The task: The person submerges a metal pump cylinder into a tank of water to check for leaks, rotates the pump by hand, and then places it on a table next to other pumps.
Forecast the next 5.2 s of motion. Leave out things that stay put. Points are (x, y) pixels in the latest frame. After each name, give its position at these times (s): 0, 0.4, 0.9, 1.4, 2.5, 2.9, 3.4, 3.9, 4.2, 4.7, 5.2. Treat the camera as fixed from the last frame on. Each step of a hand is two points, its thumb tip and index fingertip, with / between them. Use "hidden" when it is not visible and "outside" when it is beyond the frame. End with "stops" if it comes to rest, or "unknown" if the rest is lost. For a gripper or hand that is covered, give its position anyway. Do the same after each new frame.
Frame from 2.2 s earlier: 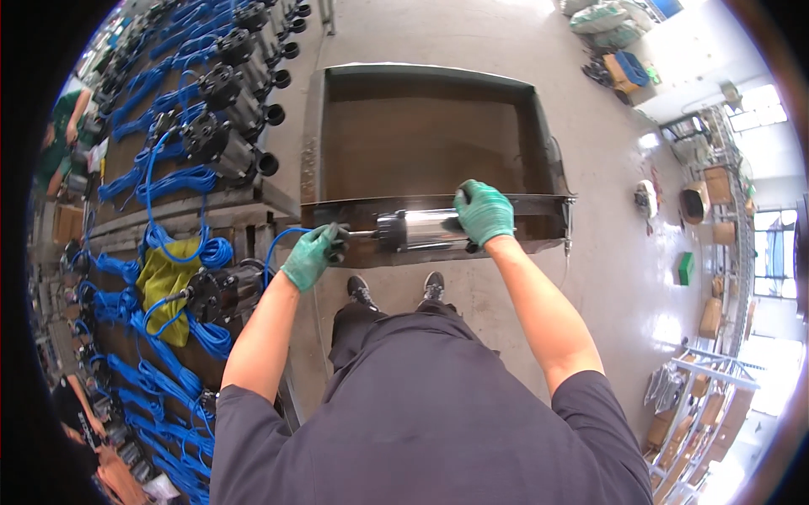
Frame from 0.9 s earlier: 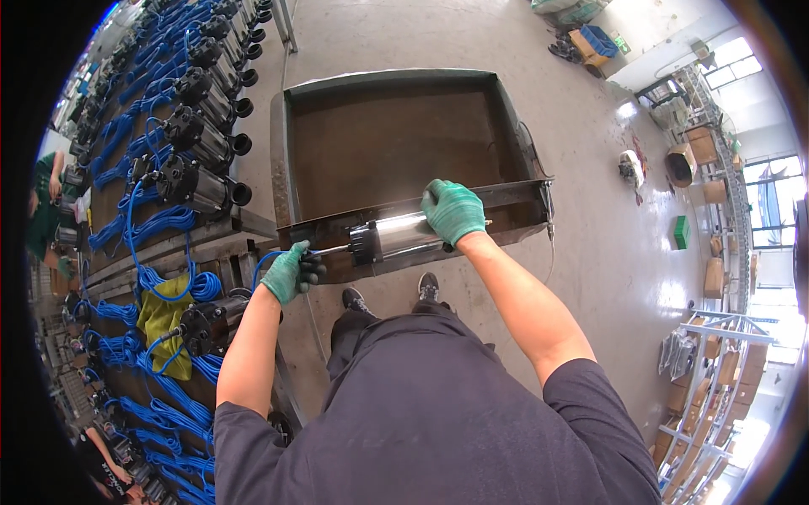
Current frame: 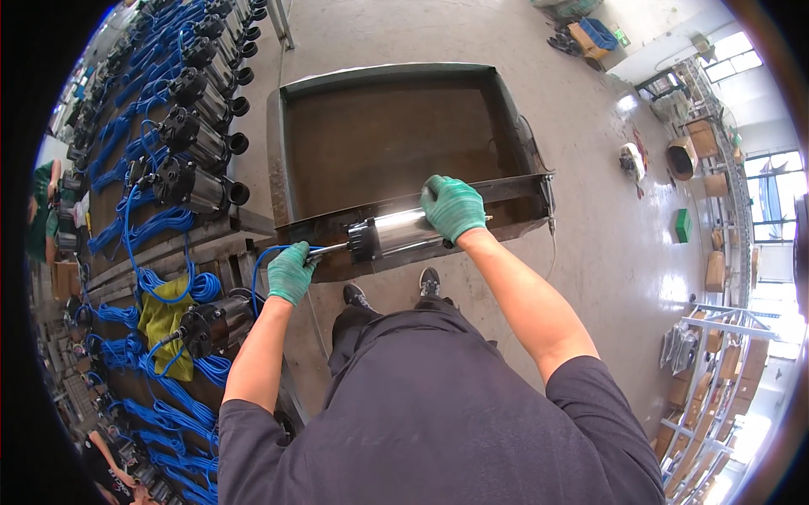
steel pump with black ends and blue cable: (402, 232) (402, 232) (402, 232) (399, 232) (409, 233) (404, 233) (406, 236) (408, 235) (405, 235) (418, 226) (405, 230)
air hose with metal coupler: (552, 222) (552, 222) (552, 222) (552, 222) (367, 280) (304, 313) (302, 310) (303, 313) (304, 314) (460, 241) (550, 208)
left hand: (311, 253)/(309, 251) (316, 254)/(317, 259) (319, 263)/(310, 262) (313, 258)/(301, 255) (319, 227)/(331, 223) (279, 245)/(287, 257) (293, 242)/(298, 253) (296, 242)/(300, 251) (281, 244)/(289, 251) (402, 206)/(398, 199) (392, 254)/(379, 220)
right hand: (428, 189)/(433, 190) (428, 189)/(433, 190) (427, 190)/(432, 192) (431, 186)/(435, 184) (378, 288)/(373, 268) (422, 204)/(425, 199) (429, 200)/(431, 199) (429, 200)/(432, 199) (426, 202)/(429, 200) (459, 262)/(460, 250) (544, 216)/(550, 215)

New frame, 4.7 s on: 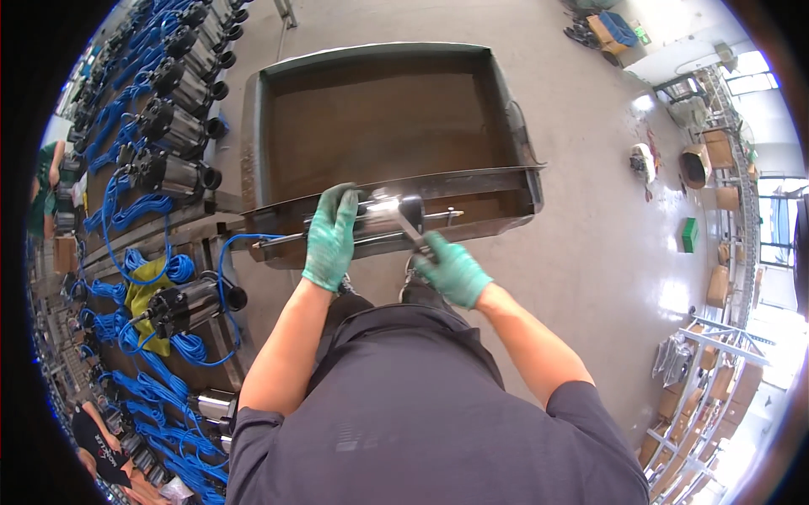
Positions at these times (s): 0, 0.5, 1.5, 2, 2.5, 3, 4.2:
steel pump with black ends and blue cable: (373, 218) (370, 219) (441, 210) (463, 153) (403, 145) (376, 154) (371, 152)
thin metal tube with valve: (278, 240) (278, 240) (309, 252) (334, 161) (327, 152) (312, 166) (311, 161)
air hose with metal coupler: (417, 237) (539, 204) (535, 221) stops
left hand: (350, 198)/(350, 190) (352, 245)/(340, 208) (278, 223)/(267, 208) (305, 211)/(302, 202) (309, 178)/(309, 175) (308, 178)/(305, 182) (298, 178)/(294, 184)
right hand: (418, 259)/(422, 246) (532, 212)/(539, 211) (485, 180)/(470, 176) (524, 129)/(516, 127) (434, 124)/(436, 116) (403, 141)/(405, 124) (491, 143)/(500, 152)

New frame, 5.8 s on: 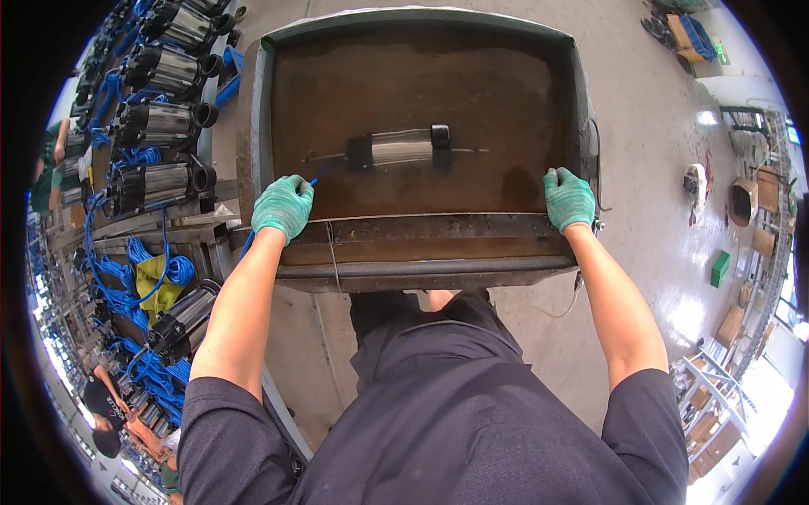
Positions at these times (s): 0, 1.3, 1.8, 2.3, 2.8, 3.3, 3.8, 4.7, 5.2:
steel pump with black ends and blue cable: (399, 148) (399, 148) (399, 148) (399, 148) (413, 141) (423, 148) (412, 154) (386, 163) (381, 164)
left hand: (305, 183)/(301, 187) (305, 184)/(301, 189) (306, 185)/(301, 190) (348, 156)/(343, 146) (435, 124)/(432, 129) (432, 127)/(425, 132) (410, 149)/(397, 145) (375, 168)/(364, 164) (369, 170)/(355, 167)

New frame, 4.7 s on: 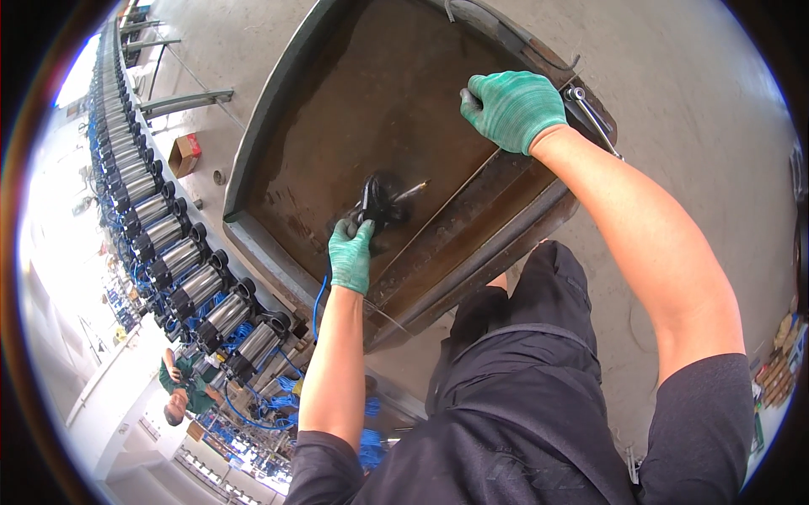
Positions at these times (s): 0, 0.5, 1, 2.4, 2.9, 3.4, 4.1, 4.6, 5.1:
steel pump with black ends and blue cable: (379, 205) (378, 208) (381, 209) (331, 263) (377, 330) (429, 272) (434, 267) (430, 277) (425, 286)
thin metal tube with valve: (331, 247) (331, 247) (331, 247) (331, 247) (331, 247) (331, 247) (383, 309) (378, 319) (377, 322)
left hand: (369, 222)/(357, 230) (367, 227)/(354, 237) (370, 224)/(359, 233) (309, 302)/(302, 325) (402, 320)/(385, 337) (409, 320)/(395, 315) (358, 319)/(372, 321) (363, 334)/(367, 327) (359, 335)/(364, 327)
right hand: (466, 93)/(487, 101) (468, 94)/(484, 98) (468, 93)/(489, 99) (399, 217)/(398, 185) (445, 278)/(436, 262) (494, 238)/(486, 225) (516, 219)/(511, 208) (496, 213)/(503, 220) (492, 238)/(481, 222)

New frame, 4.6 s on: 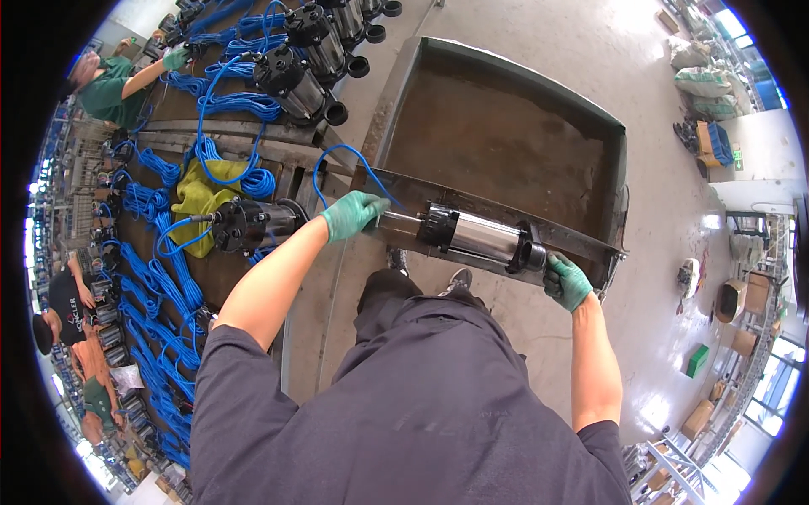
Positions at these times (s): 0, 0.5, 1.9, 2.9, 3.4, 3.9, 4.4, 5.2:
steel pump with black ends and blue cable: (482, 239) (482, 239) (481, 240) (480, 239) (475, 237) (537, 259) (553, 262) (542, 251)
thin metal tube with valve: (396, 216) (398, 215) (365, 202) (370, 179) stops
left hand: (388, 208)/(385, 209) (387, 205)/(387, 206) (347, 193)/(348, 199) (371, 202)/(378, 213) (382, 223)/(392, 231) (390, 232)/(419, 250) (492, 213)/(513, 217) (490, 193)/(515, 203)
right hand: (552, 255)/(547, 261) (558, 259)/(547, 249) (540, 265)/(537, 268) (538, 273)/(535, 259) (535, 258)/(534, 251) (609, 282)/(610, 278) (580, 258)/(585, 253) (551, 252)/(557, 250)

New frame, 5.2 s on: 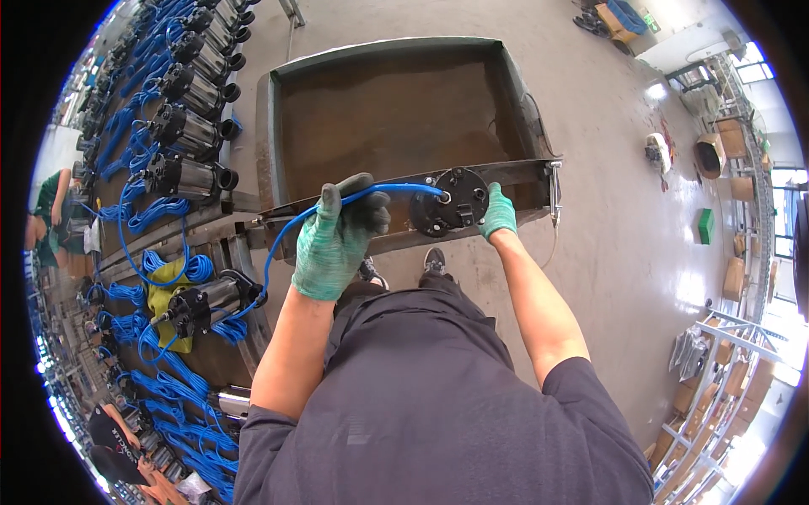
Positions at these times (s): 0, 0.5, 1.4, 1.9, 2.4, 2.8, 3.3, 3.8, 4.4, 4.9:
steel pump with black ends and blue cable: (453, 202) (451, 203) (373, 220) (335, 250) (365, 238) (301, 305) (249, 358) (201, 402) (201, 388) (189, 389)
left hand: (325, 186)/(367, 178) (333, 187)/(369, 180) (243, 266)/(265, 250) (263, 327)/(271, 330) (240, 312)/(241, 326) (229, 327)/(242, 332) (191, 357)/(188, 364) (161, 420)/(161, 403) (178, 389)/(178, 381) (153, 329)/(156, 312)
right hand: (481, 196)/(488, 190) (480, 196)/(486, 190) (465, 198)/(456, 178) (425, 194)/(418, 178) (424, 212)/(412, 194) (368, 268)/(360, 251) (300, 327)/(300, 307) (268, 340)/(269, 327) (230, 366)/(231, 354) (290, 297)/(295, 299)

